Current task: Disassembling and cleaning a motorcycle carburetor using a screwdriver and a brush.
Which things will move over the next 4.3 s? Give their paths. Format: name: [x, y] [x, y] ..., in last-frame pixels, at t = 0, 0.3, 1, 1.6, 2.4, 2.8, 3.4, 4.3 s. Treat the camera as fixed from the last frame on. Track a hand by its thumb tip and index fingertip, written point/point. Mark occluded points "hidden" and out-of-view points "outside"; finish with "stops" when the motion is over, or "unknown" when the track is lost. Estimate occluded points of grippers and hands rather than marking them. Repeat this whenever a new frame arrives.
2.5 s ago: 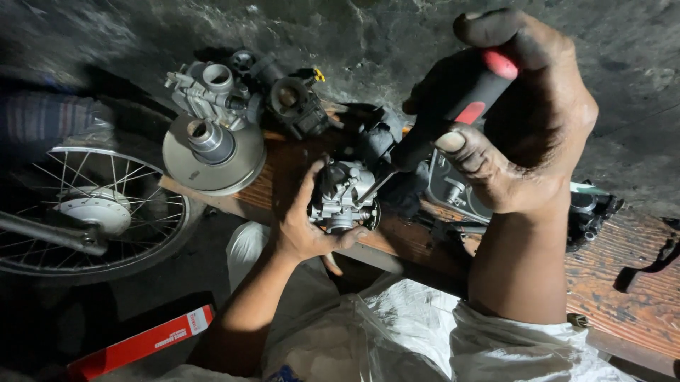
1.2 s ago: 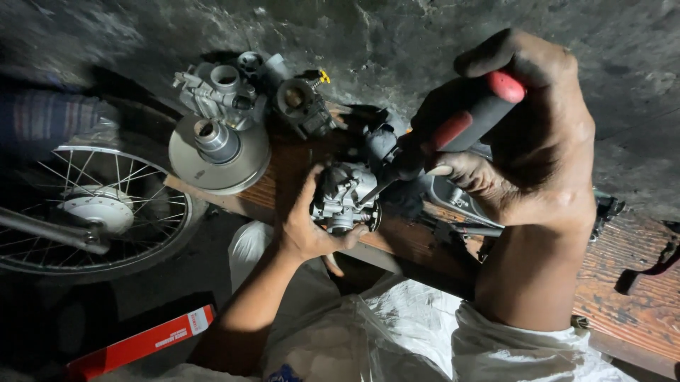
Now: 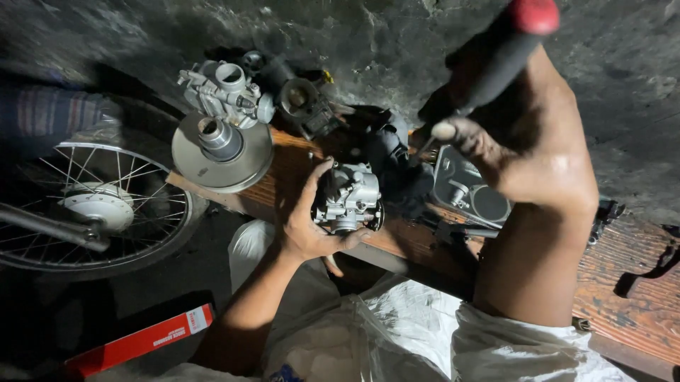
red and black screwdriver: [478, 85] [427, 80] [399, 107] [399, 108] [378, 130] stops
silver carburetor body with throttle pulley: [348, 198] [347, 198] [348, 197] [350, 196] [334, 202] [343, 195] [337, 179] [358, 183]
left hand: [365, 234]/[329, 163] [363, 234]/[326, 161] [374, 230]/[335, 166] [373, 230]/[336, 164] [362, 220]/[313, 158] [375, 215]/[310, 140] [355, 206]/[291, 131] [353, 212]/[374, 142]
right hand: [440, 133]/[464, 59] [446, 126]/[440, 77] [413, 119]/[417, 124] [416, 113]/[417, 118] [387, 213]/[400, 179] [386, 195]/[390, 169] [381, 181]/[390, 166] [388, 179]/[391, 161]

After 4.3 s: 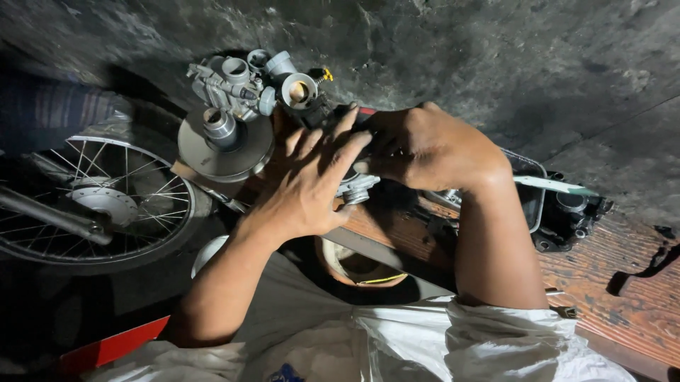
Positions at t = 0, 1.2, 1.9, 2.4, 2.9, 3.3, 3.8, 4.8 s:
silver carburetor body with throttle pulley: [351, 176] [354, 164] [427, 157] [462, 154] [376, 161] [364, 177] [359, 191] [361, 187]
dark gray rag: [386, 159] [386, 159] hidden hidden [434, 177] [441, 173] [425, 168] [414, 164]
left hand: [346, 205]/[366, 136] [365, 201]/[314, 132] [415, 192]/[397, 106] [439, 182]/[454, 97] [381, 193]/[362, 119] [364, 209]/[350, 135] [367, 223]/[366, 147] [361, 220]/[374, 145]
right hand: [379, 171]/[382, 154] [430, 148]/[409, 123] [572, 195]/[559, 153] [538, 226]/[532, 191] [428, 227]/[443, 183] [446, 170]/[453, 166] [399, 197]/[398, 184] [406, 204]/[399, 184]

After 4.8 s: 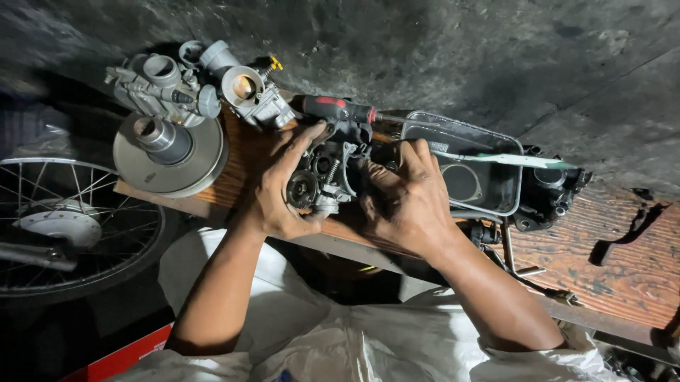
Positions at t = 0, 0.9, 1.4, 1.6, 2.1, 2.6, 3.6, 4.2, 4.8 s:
silver carburetor body with throttle pulley: [320, 178] [318, 180] [320, 177] [320, 179] [329, 171] [302, 141] [303, 139] [305, 141] [310, 149]
dark gray rag: [361, 151] [364, 163] [364, 155] [363, 156] [387, 141] [367, 137] [375, 143] [360, 146] [362, 149]
left hand: [325, 213]/[327, 131] [328, 218]/[332, 131] [325, 216]/[334, 135] [327, 219]/[335, 136] [333, 216]/[328, 122] [311, 168]/[298, 142] [296, 166]/[294, 151] [292, 167]/[296, 165] [287, 173]/[282, 158]
right hand: [369, 192]/[359, 171] [373, 177]/[372, 164] [363, 195]/[358, 189] [367, 209]/[370, 189] [401, 167]/[403, 156] [368, 172]/[371, 140] [368, 176]/[367, 170] [349, 194]/[326, 181] [370, 177]/[362, 166]

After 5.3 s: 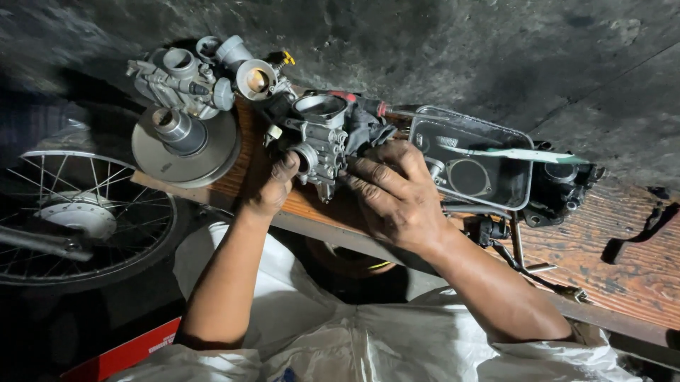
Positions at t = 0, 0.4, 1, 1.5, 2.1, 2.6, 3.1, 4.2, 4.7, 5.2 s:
silver carburetor body with throttle pulley: [316, 142] [320, 139] [321, 142] [322, 143] [316, 146] [313, 148] [310, 154] [321, 153] [329, 153] [329, 154]
dark gray rag: [368, 134] [364, 134] [375, 141] [367, 139] [378, 149] [379, 149] [379, 150] [386, 152] stops
left hand: [303, 157]/[300, 149] [304, 161]/[305, 156] [301, 162]/[302, 155] [312, 168]/[310, 162] [299, 150]/[299, 149] [275, 160]/[275, 161] [271, 161]/[277, 135] [328, 200]/[302, 122] [337, 194]/[299, 130] [341, 187]/[318, 139]
right hand: [353, 181]/[341, 179] [351, 190]/[338, 183] [382, 162]/[374, 145] [361, 168]/[350, 165] [394, 148]/[392, 137] [392, 151]/[401, 129] [389, 170]/[401, 134] [391, 184]/[399, 131] [397, 182]/[403, 131] [401, 159]/[401, 134]

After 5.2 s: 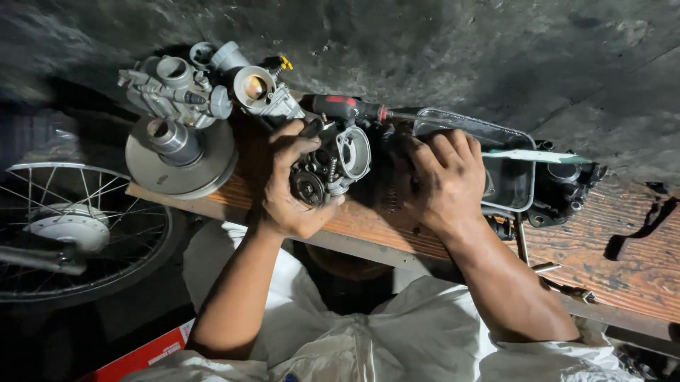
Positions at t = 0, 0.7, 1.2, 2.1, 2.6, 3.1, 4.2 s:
dark gray rag: [389, 154] [378, 147] [388, 149] [367, 148] [369, 151] [372, 150] [374, 154]
left hand: [345, 193]/[320, 146] [347, 196]/[342, 166] [346, 195]/[334, 168] [340, 185]/[342, 160] [345, 193]/[340, 161] [352, 193]/[331, 147] [356, 181]/[332, 132]
right hand: [404, 162]/[403, 138] [380, 191]/[377, 166] [400, 158]/[403, 155] [372, 194]/[376, 177] [379, 192]/[382, 171] [385, 197]/[378, 168] [383, 181]/[388, 166]

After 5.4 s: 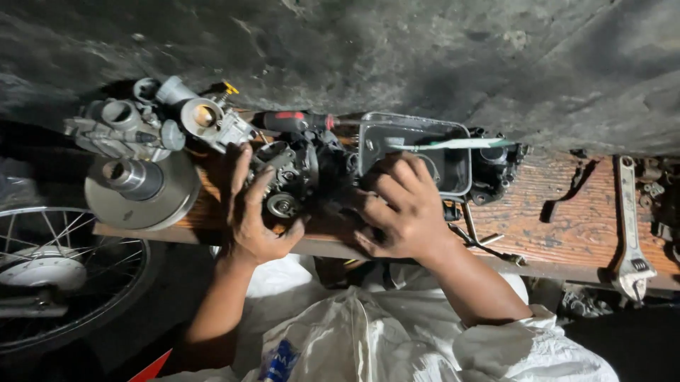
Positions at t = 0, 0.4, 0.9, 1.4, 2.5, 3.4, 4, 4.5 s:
silver carburetor body with throttle pulley: [285, 178] [299, 181] [299, 181] [299, 181] [286, 202] [266, 216] [267, 219] [254, 218]
dark gray rag: [329, 164] [329, 164] [329, 164] [329, 164] [329, 164] [298, 177] [295, 197] [295, 197]
black choke unit with cable: [453, 214] [453, 214] [457, 229] [458, 230] [437, 222] stops
left hand: [305, 210]/[276, 169] [378, 240]/[375, 220] [462, 259]/[468, 237] [447, 262]/[450, 242] [307, 215]/[281, 186] [282, 236]/[251, 218] [285, 237]/[252, 217] [272, 228]/[230, 171]
right hand: [343, 220]/[355, 199] [467, 234]/[481, 218] [500, 254]/[506, 240] [560, 262]/[565, 249] [423, 219]/[425, 205] [310, 182]/[298, 153] [301, 181]/[296, 153] [325, 138]/[324, 125]

